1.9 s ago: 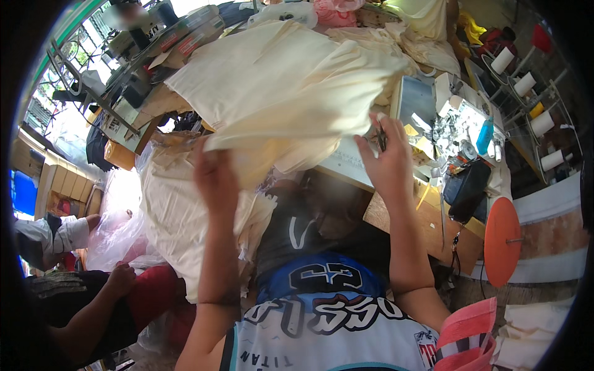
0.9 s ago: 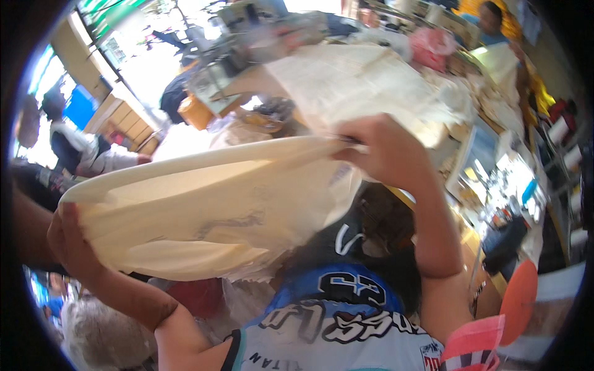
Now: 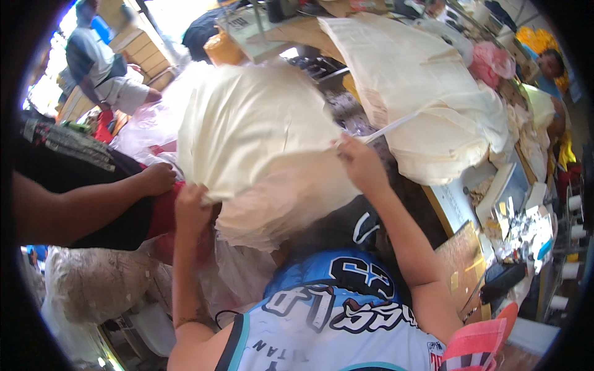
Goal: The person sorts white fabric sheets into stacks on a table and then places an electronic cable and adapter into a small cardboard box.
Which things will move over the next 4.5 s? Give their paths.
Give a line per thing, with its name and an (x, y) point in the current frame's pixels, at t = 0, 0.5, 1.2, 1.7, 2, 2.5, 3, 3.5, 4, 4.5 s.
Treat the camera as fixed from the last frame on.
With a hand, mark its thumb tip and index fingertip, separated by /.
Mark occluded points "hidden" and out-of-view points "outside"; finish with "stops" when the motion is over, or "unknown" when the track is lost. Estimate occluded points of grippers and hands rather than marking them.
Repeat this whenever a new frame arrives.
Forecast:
cream fabric sheet: (258, 130) (290, 144) (295, 138) (295, 138) (295, 138) (295, 138) (295, 138) (295, 138) (295, 138) hidden
cream fabric sheet: (413, 97) (413, 97) (413, 97) (430, 95) (382, 82) (338, 138) (217, 210) (257, 215) (247, 103) (268, 145)
small black thread snips: (413, 120) (391, 179) (405, 195) (415, 206) (447, 209) (455, 128) (386, 158) (440, 103) (403, 108) (369, 189)
left hand: (206, 203)/(205, 192) (349, 155)/(346, 144) (378, 146)/(375, 149) (447, 107)/(443, 101) (339, 48)/(341, 39) (232, 51)/(232, 43) (57, 161)/(56, 144) (142, 183)/(133, 153) (139, 169)/(141, 157) (255, 206)/(252, 198)
right hand: (345, 155)/(337, 143) (383, 178)/(391, 182) (400, 160)/(404, 165) (412, 210)/(417, 213) (439, 207)/(453, 200) (451, 142)/(462, 130) (369, 194)/(381, 151) (421, 106)/(426, 115) (384, 103)/(382, 105) (366, 189)/(363, 177)

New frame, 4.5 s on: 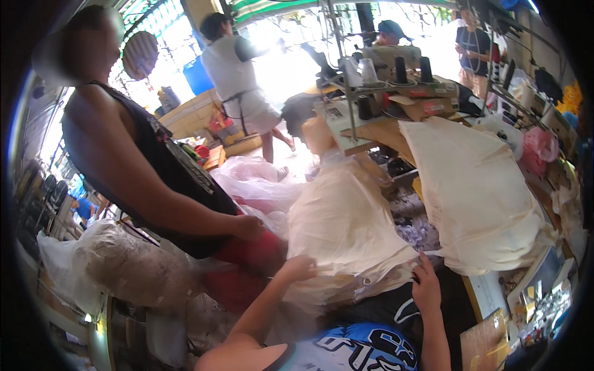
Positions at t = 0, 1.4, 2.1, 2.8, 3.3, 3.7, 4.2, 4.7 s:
cream fabric sheet: (473, 190) (473, 190) (473, 190) (473, 190) (473, 190) (481, 211) (345, 213) (283, 213)
small black thread snips: (416, 276) (422, 292) (423, 286) (422, 286) (425, 314) (473, 314) (502, 187) (421, 217)
left hand: (317, 274)/(316, 268) (413, 260)/(412, 262) (414, 268)/(412, 268) (411, 266)/(409, 264) (435, 254)/(440, 250) (454, 220)/(455, 223) (290, 203)/(318, 167) (180, 115)/(187, 96)
right hand: (413, 276)/(412, 266) (425, 269)/(424, 278) (423, 268)/(424, 279) (422, 267)/(423, 280) (417, 313)/(421, 311) (470, 301)/(475, 295) (480, 191)/(477, 190) (411, 223)/(409, 214)

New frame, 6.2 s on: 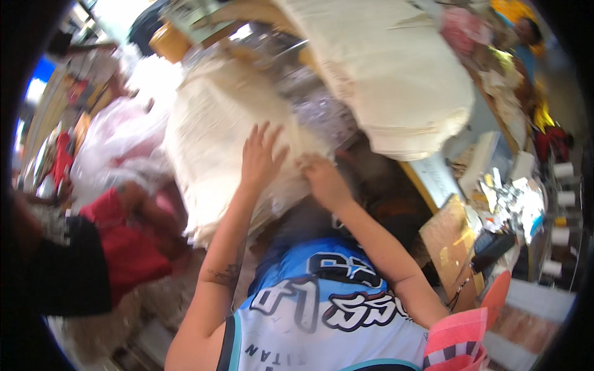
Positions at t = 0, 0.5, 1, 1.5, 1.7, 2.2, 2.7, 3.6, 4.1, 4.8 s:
small black thread snips: hidden (458, 59) (438, 56) (440, 55) (440, 55) (434, 55) (441, 59) stops
left hand: (279, 156)/(273, 138) (286, 169)/(286, 154) (281, 170)/(279, 155) (275, 169)/(276, 153) (275, 169)/(275, 153) (278, 167)/(277, 153) (282, 165)/(281, 152) (296, 185)/(289, 166) (304, 205)/(296, 185) (374, 242)/(369, 249)
right hand: (311, 177)/(303, 167) (450, 57)/(460, 60) (437, 61)/(443, 63) (440, 60)/(443, 63) (440, 60)/(443, 63) (432, 59)/(440, 58) (433, 60)/(441, 60) (439, 58)/(439, 61) stops

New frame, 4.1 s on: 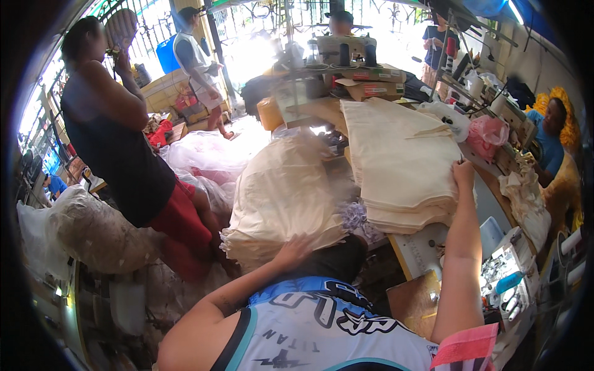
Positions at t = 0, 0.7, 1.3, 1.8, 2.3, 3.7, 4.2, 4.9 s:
left hand: (311, 252)/(313, 238) (341, 278)/(339, 289) (357, 297)/(366, 298) (351, 286)/(347, 290) (334, 272)/(328, 280) (312, 264)/(309, 281) (314, 266)/(306, 285) (299, 281)/(294, 285)

